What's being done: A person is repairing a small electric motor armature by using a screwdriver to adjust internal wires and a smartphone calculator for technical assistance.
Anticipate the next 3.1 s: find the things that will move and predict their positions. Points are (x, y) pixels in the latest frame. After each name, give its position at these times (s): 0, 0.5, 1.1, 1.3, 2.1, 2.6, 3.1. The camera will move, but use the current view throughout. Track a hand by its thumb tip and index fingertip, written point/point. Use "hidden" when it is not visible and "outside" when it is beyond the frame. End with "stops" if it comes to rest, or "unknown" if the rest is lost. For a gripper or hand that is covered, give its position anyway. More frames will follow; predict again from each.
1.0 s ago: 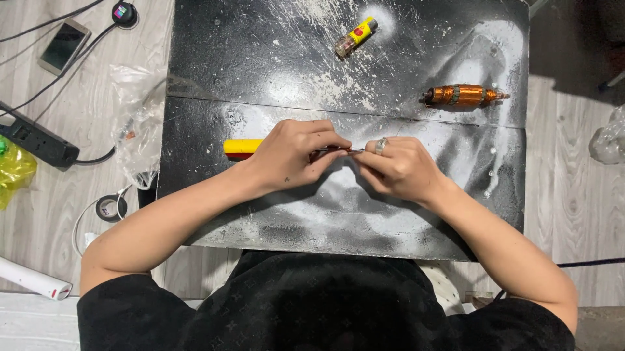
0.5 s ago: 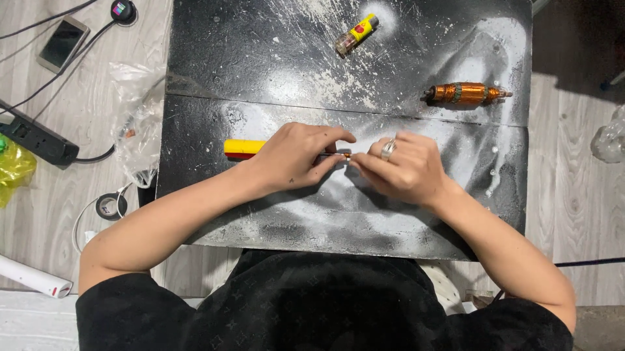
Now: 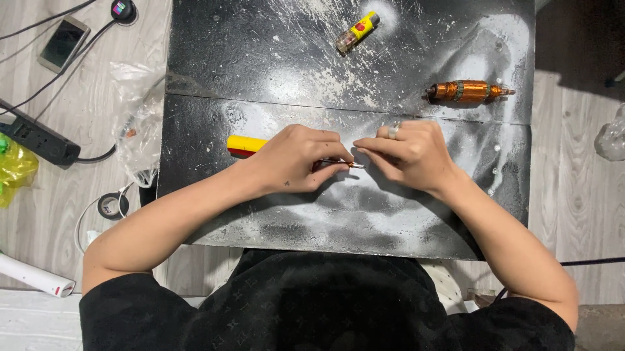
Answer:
thin copper wire: (352, 163) (344, 150) (351, 174) (349, 170) (346, 161) (347, 159) (352, 160)
left hand: (345, 167)/(347, 163) (341, 148)/(346, 146) (342, 176)/(356, 154) (341, 173)/(351, 146) (343, 167)/(346, 161) (349, 159)/(342, 159) (345, 160)/(348, 155)
right hand: (366, 144)/(366, 146) (361, 166)/(355, 161) (361, 156)/(355, 157) (361, 154)/(357, 154) (360, 159)/(356, 162) (358, 161)/(356, 164) (360, 162)/(362, 168)

